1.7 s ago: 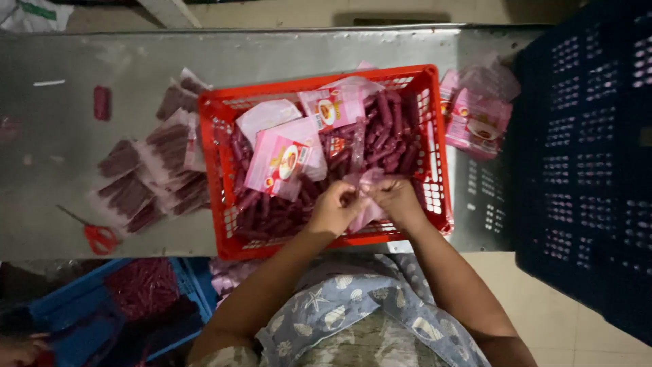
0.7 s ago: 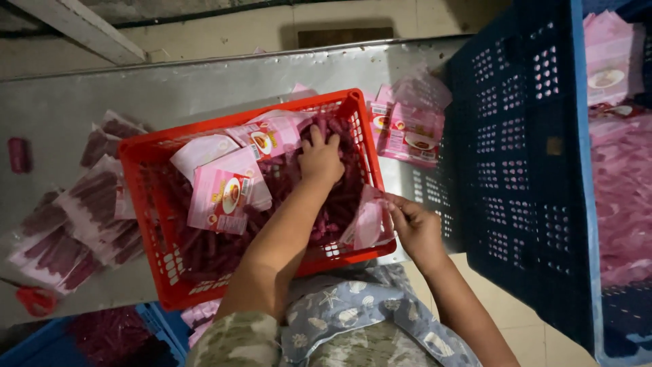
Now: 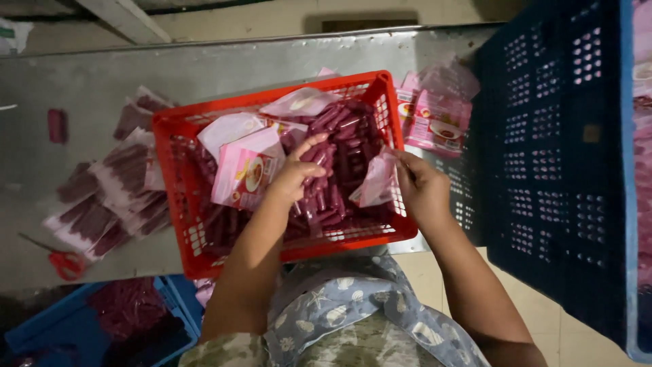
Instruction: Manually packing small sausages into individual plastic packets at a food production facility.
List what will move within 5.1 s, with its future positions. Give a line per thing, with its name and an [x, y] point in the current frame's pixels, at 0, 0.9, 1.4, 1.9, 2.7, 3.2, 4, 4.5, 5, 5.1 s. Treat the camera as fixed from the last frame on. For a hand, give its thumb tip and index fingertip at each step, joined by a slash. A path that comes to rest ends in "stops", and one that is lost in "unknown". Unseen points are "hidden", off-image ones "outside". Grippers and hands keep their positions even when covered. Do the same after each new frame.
pink plastic packet: [376, 181] [331, 192] [325, 204] [323, 194] [320, 188] [308, 184] [287, 196] [294, 181] [292, 190] [292, 192]
handful of small red sausages: [317, 165] [310, 206] [319, 194] [318, 188] hidden hidden hidden hidden hidden hidden
left hand: [325, 177]/[323, 141] [305, 207]/[321, 180] [326, 213]/[323, 179] [310, 192]/[311, 170] [313, 176]/[314, 171] [283, 197]/[274, 165] [252, 193]/[266, 155] [254, 190]/[259, 146] [284, 198]/[282, 163] [277, 188]/[272, 155]
right hand: [395, 161]/[394, 149] [330, 171]/[329, 183] [321, 176]/[324, 191] [334, 174]/[329, 187] [341, 187]/[336, 154] [330, 184]/[314, 161] [295, 198]/[294, 178] [300, 179]/[303, 159] [291, 173]/[288, 163] [298, 176]/[290, 167]

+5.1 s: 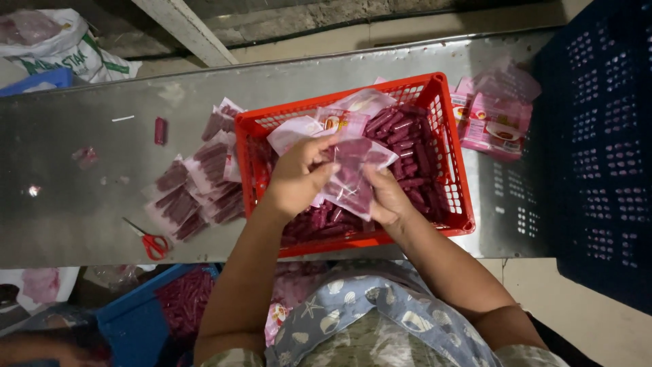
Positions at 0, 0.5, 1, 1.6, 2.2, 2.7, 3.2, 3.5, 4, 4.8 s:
pink plastic packet: [354, 175] [343, 177] [341, 175] [353, 176] [357, 160] [354, 165] [360, 160] [367, 171] [362, 172] [360, 191]
left hand: [343, 168]/[339, 139] [347, 144]/[348, 139] [328, 144]/[334, 139] [335, 148]/[346, 143] [340, 157]/[338, 140] [346, 160]/[343, 144] [348, 191]/[340, 184] [357, 206]/[349, 203] [338, 172]/[333, 154] [340, 184]/[338, 176]
right hand: [359, 163]/[352, 156] [381, 157]/[330, 160] [342, 182]/[340, 162] [345, 195]/[348, 167] [399, 137]/[356, 142] [362, 154]/[350, 148] [367, 151]/[355, 150] [383, 148]/[352, 157] [382, 155]/[365, 148] [377, 171]/[363, 164]

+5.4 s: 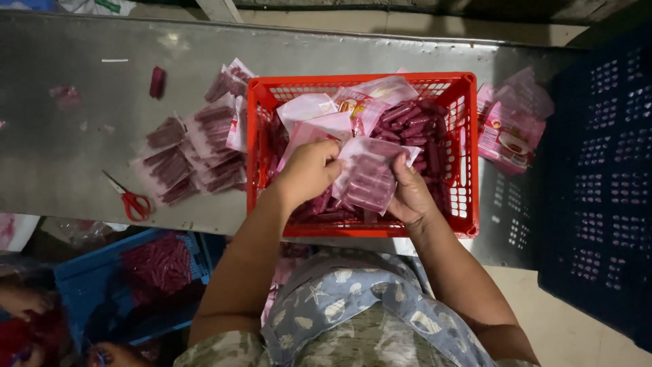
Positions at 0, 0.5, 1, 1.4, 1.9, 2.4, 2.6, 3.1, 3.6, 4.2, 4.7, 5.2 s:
pink plastic packet: [370, 174] [363, 163] [341, 176] [197, 158] [164, 153] [159, 156] stops
pink plastic packet: [306, 138] [306, 138] [306, 138] [306, 138] [306, 138] [313, 151] [309, 149] [340, 159] [431, 131] [504, 146] [586, 149] [574, 159]
left hand: [341, 172]/[336, 169] [366, 162]/[332, 126] [345, 162]/[335, 156] [170, 142]/[173, 152] [153, 160]/[135, 165] [307, 153]/[290, 143] [297, 152]/[287, 143] [333, 140]/[333, 133] [436, 123]/[421, 101] [445, 135]/[442, 119] [434, 149]/[430, 106] [421, 155]/[430, 114]
right hand: [399, 154]/[373, 148] [387, 147]/[369, 143] [356, 156]/[333, 154] [373, 169]/[365, 160] [409, 167]/[407, 161] [349, 169]/[348, 165] [346, 177]/[344, 171] [354, 148]/[351, 138] [424, 129]/[428, 134] [513, 152]/[526, 142] [588, 160]/[603, 153] [589, 154]/[593, 150]

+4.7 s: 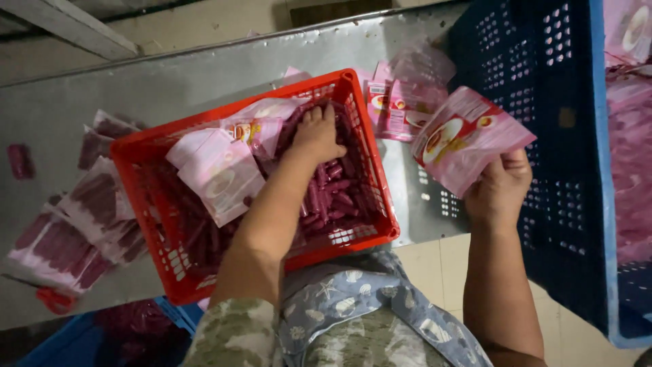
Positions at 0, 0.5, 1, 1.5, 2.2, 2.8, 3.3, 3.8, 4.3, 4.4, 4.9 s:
pink plastic packet: [469, 140] [460, 152] [439, 163] [427, 154] [295, 164] [295, 185] [303, 181] [297, 204] [282, 217] [274, 222] [266, 214]
handful of small red sausages: [321, 114] [318, 114] [319, 122] [313, 130] [287, 204] [290, 194] [293, 201] [291, 197] hidden hidden hidden
left hand: [345, 151]/[329, 105] [337, 157]/[334, 110] [336, 143]/[336, 122] [321, 149]/[320, 128] [298, 207]/[301, 173] [304, 216]/[295, 181] [299, 208]/[293, 183] [291, 210]/[294, 207] [271, 202]/[289, 187] [263, 202]/[282, 188] [240, 229]/[223, 166]
right hand: [478, 144]/[489, 135] [478, 136]/[479, 134] [452, 148]/[450, 145] [438, 147]/[437, 141] [301, 170]/[297, 166] [296, 180]/[286, 172] [297, 186]/[292, 175] [308, 186]/[297, 178] [303, 213]/[302, 169] [314, 203]/[322, 146] [275, 212]/[276, 186]

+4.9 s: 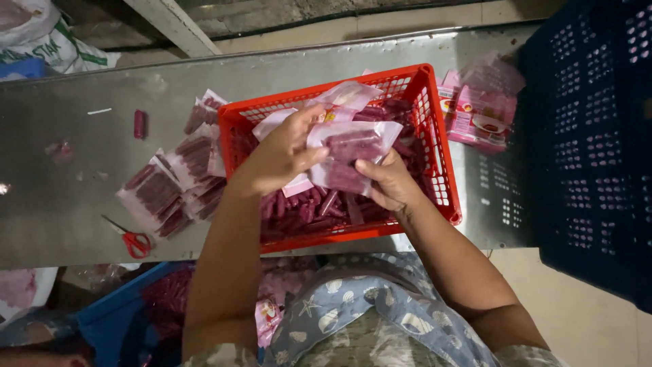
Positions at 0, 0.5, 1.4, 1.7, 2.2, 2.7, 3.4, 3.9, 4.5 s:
pink plastic packet: [349, 155] [330, 155] [146, 180] stops
pink plastic packet: [288, 168] [288, 168] [288, 168] [290, 154] [302, 146] [362, 150] [422, 161] [509, 144] [505, 158]
left hand: [330, 158]/[322, 108] [323, 155]/[287, 117] [142, 193]/[138, 195] [149, 197]/[146, 187] [286, 158]/[250, 136] [366, 177]/[365, 169] [396, 164]/[391, 156] [394, 127]/[400, 111] [398, 122]/[397, 108]
right hand: [352, 163]/[354, 143] [346, 143]/[339, 139] [362, 158]/[364, 147] [311, 154]/[321, 134] [336, 144]/[331, 143] [364, 157]/[364, 177] [444, 164]/[454, 148] [527, 156]/[535, 143] [521, 161]/[527, 147]

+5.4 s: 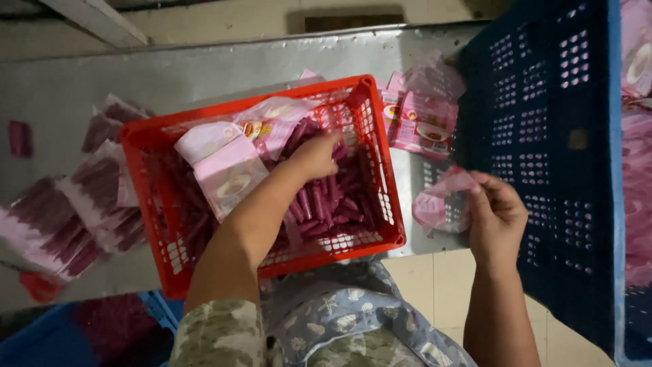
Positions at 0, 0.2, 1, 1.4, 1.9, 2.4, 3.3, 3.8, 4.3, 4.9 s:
pink plastic packet: [442, 199] [416, 178] [275, 206] [275, 215] [259, 216] [270, 215] [284, 202] [282, 198] [283, 200] [277, 206]
handful of small red sausages: [331, 150] [315, 156] [281, 232] [269, 237] [271, 231] [279, 225] [278, 203] [267, 205] [253, 210] [242, 215]
left hand: [333, 171]/[344, 144] [328, 158]/[321, 129] [287, 222]/[298, 197] [281, 209]/[285, 214] [287, 222]/[276, 216] [289, 237]/[286, 205] [281, 210]/[279, 198] [273, 223]/[269, 188] [266, 226]/[258, 197] [251, 232]/[242, 208]
right hand: [470, 183]/[473, 176] [437, 162]/[439, 146] [283, 179]/[283, 190] [281, 194]/[274, 190] [263, 203]/[260, 206] [274, 201]/[274, 209] [339, 164]/[342, 135] [301, 181]/[292, 183] [299, 193]/[292, 183] [283, 209]/[279, 198]

